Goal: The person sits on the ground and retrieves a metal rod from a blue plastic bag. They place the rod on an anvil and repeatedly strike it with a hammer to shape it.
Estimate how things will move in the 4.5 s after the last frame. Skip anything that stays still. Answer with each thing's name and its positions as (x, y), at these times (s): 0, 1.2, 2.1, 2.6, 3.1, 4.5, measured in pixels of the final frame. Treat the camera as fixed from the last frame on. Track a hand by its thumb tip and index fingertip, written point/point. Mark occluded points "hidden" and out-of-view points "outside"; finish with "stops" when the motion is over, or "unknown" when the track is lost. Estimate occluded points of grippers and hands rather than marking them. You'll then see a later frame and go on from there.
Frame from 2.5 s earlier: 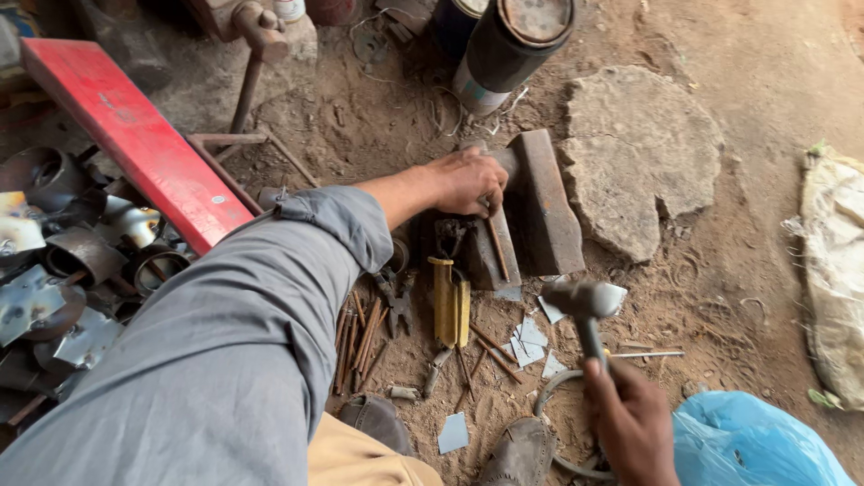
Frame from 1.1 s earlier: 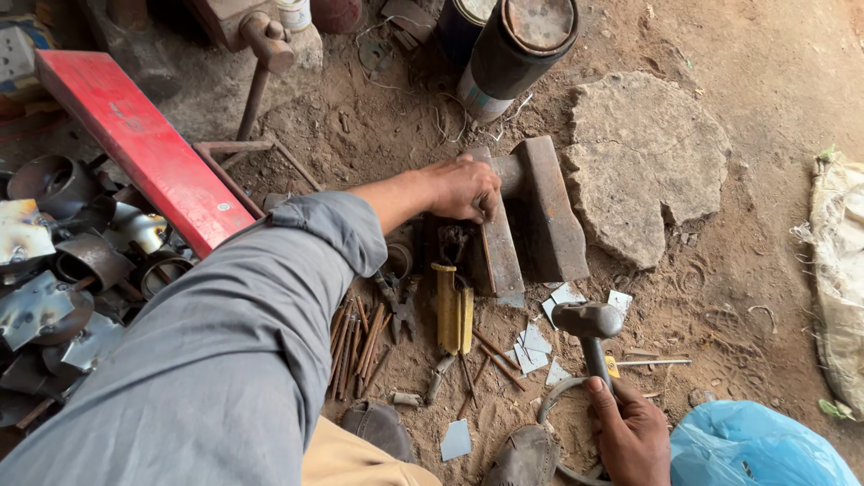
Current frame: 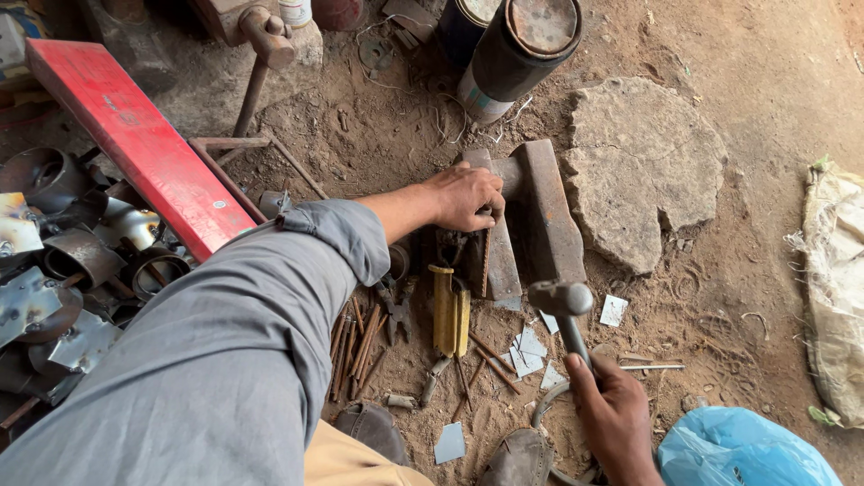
steel hammer: (574, 343) (538, 289) (560, 458) outside outside (525, 329)
short rusty metal rod: (486, 261) (491, 263) (496, 284) hidden hidden hidden
left hand: (492, 227)/(490, 223) (507, 231)/(494, 224) (509, 262)/(504, 248) (504, 294)/(497, 272) (362, 353)/(359, 330) (363, 325)/(364, 336)
right hand: (573, 363)/(569, 383) (534, 306)/(535, 310) (565, 478)/(553, 478) outside outside (501, 335)/(506, 338)

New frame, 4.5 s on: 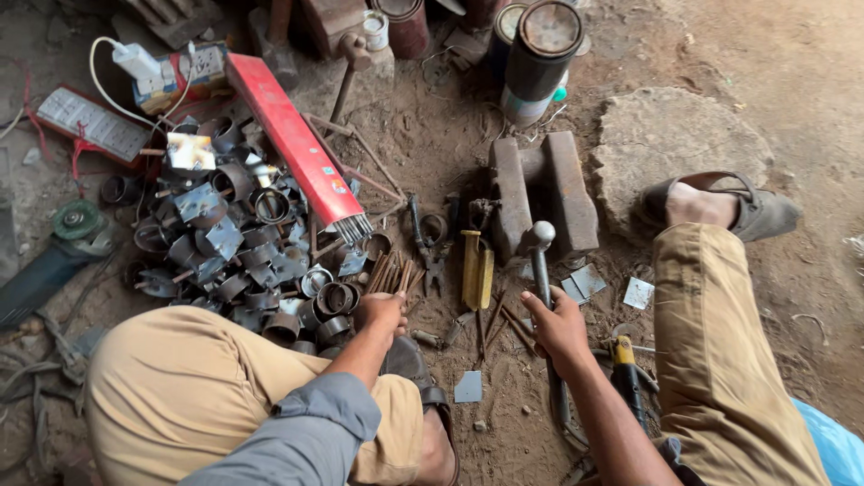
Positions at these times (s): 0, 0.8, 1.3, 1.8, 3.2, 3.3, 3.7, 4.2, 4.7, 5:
steel hammer: (545, 294) (596, 283) (604, 288) (602, 287) (592, 286) (591, 286) (588, 288) (566, 256) (555, 246) (557, 226)
short rusty metal rod: (402, 286) (517, 220) (519, 223) (511, 225) (523, 228) stops
left hand: (409, 283)/(409, 293) (523, 243)/(518, 237) (516, 245)/(510, 249) (511, 246)/(506, 250) (526, 256)/(519, 262) (522, 255)/(519, 261) (518, 251)/(515, 258) (526, 250)/(520, 257) stops
right hand: (522, 296)/(528, 303) (573, 290)/(574, 296) (586, 295)/(586, 305) (583, 296)/(581, 303) (574, 298)/(576, 311) (573, 297)/(576, 312) (574, 300)/(573, 308) (566, 268)/(561, 272) (556, 256)/(554, 262) (558, 238)/(557, 244)

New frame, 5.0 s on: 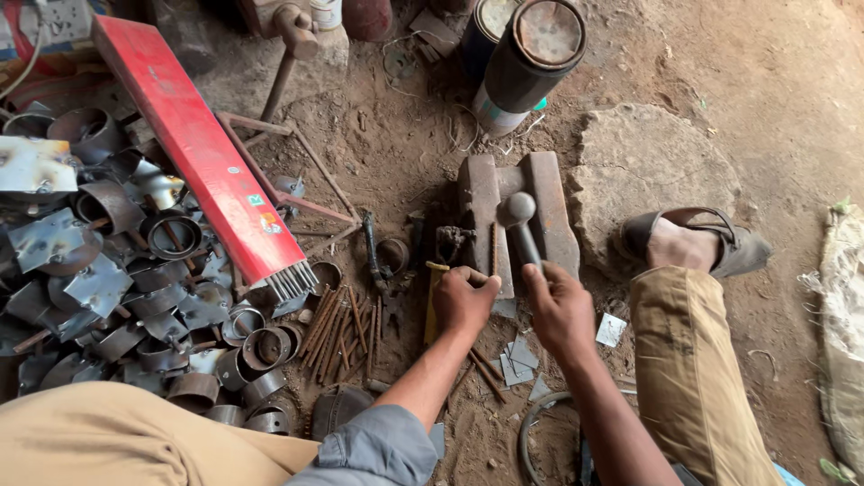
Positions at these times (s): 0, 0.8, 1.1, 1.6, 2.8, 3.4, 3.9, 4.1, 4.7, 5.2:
steel hammer: (531, 257) (541, 289) (533, 290) (551, 276) (627, 396) (612, 383) (601, 397) (604, 383) (612, 393) (612, 396)
short rusty metal rod: (491, 251) (492, 251) (493, 253) (495, 250) (462, 370) hidden hidden hidden hidden hidden
left hand: (496, 280)/(489, 287) (500, 274)/(491, 282) (501, 273)/(491, 282) (503, 268)/(491, 276) (474, 380)/(462, 400) (354, 313)/(330, 302) (366, 309)/(331, 303) (394, 292)/(366, 285) (492, 240)/(479, 247) (500, 270)/(478, 260)
right hand: (532, 272)/(529, 275) (536, 298)/(530, 305) (530, 298)/(523, 306) (550, 291)/(538, 301) (609, 390)/(612, 405) (586, 393)/(583, 404) (578, 398)/(581, 414) (578, 393)/(579, 407) (594, 396)/(592, 405) (596, 402)/(592, 408)

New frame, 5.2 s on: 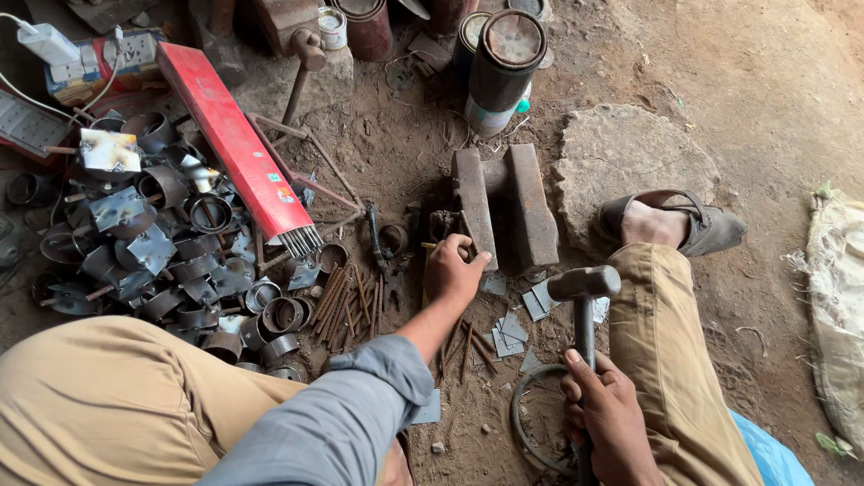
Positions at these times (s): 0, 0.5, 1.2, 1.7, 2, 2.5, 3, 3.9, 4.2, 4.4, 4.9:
steel hammer: (585, 348) (585, 349) (554, 319) (566, 322) (567, 322) (573, 325) stops
left hand: (490, 251)/(470, 243) (484, 255)/(473, 250) (480, 252)/(474, 255) (478, 241)/(463, 242) (478, 223)/(464, 224) (472, 236)/(463, 240) (486, 252)/(475, 244) (477, 248)/(468, 245) (469, 243)/(468, 243) (469, 244)/(469, 242) (468, 231)/(475, 220)
right hand: (570, 352)/(569, 362) (569, 353)/(568, 362) (549, 326)/(538, 336) (557, 327)/(550, 343) (557, 328)/(550, 341) (562, 329)/(553, 342) stops

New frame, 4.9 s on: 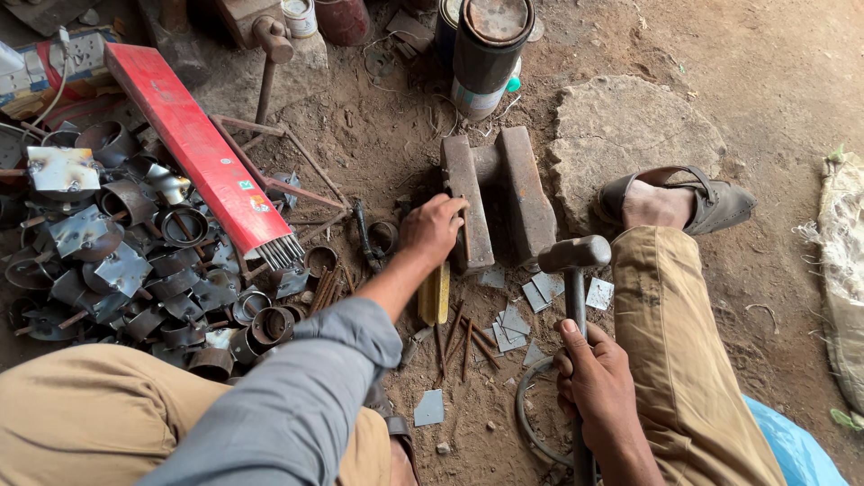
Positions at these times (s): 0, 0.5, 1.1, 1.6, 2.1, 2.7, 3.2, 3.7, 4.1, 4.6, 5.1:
short rusty metal rod: (456, 216) (462, 212) (467, 221) (463, 221) (468, 221) (472, 223) (464, 223) (460, 225) (465, 225) stops
left hand: (461, 221)/(467, 208) (457, 211)/(454, 216) (461, 237)/(456, 237) (463, 239)/(460, 245) (466, 242)/(464, 247) (467, 240)/(462, 246) (466, 243)/(458, 249) (469, 237)/(451, 216) (475, 238)/(461, 215) (467, 240)/(455, 227) (476, 238)/(456, 225)

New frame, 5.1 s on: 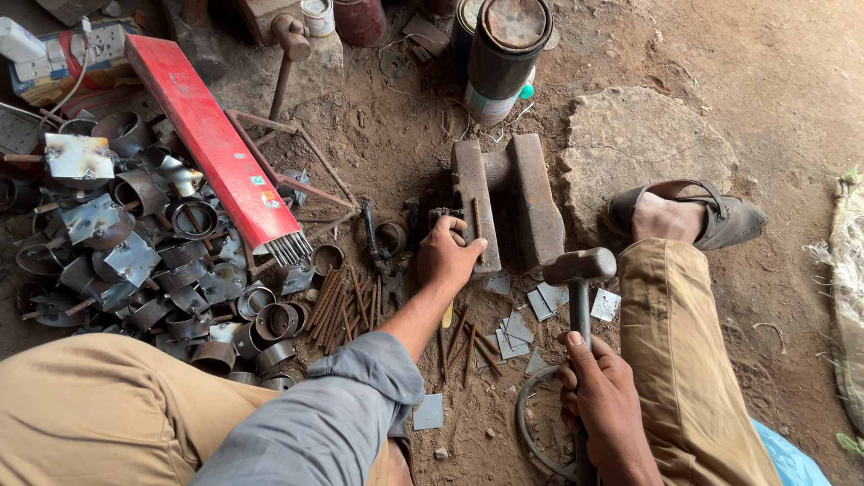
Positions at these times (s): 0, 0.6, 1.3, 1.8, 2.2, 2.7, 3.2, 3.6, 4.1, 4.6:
steel hammer: (581, 331) (578, 330) (550, 311) (520, 273) (521, 273) (559, 281) (524, 264) (515, 263) (541, 259) (596, 314)
left hand: (483, 244)/(463, 230) (475, 243)/(471, 244) (491, 207)/(467, 194) (493, 209)/(469, 193) (495, 209)/(471, 191) (494, 211)/(470, 196) (497, 211)/(470, 193) (496, 210)/(468, 189) (497, 208)/(469, 187) (474, 221)/(465, 224)
right hand: (572, 332)/(560, 348) (570, 334)/(559, 347) (551, 325)/(538, 337) (518, 286)/(517, 300) (518, 284)/(520, 301) (551, 293)/(543, 304) (523, 276)/(520, 295) (522, 270)/(521, 293) (541, 267)/(535, 295) (596, 318)/(578, 341)

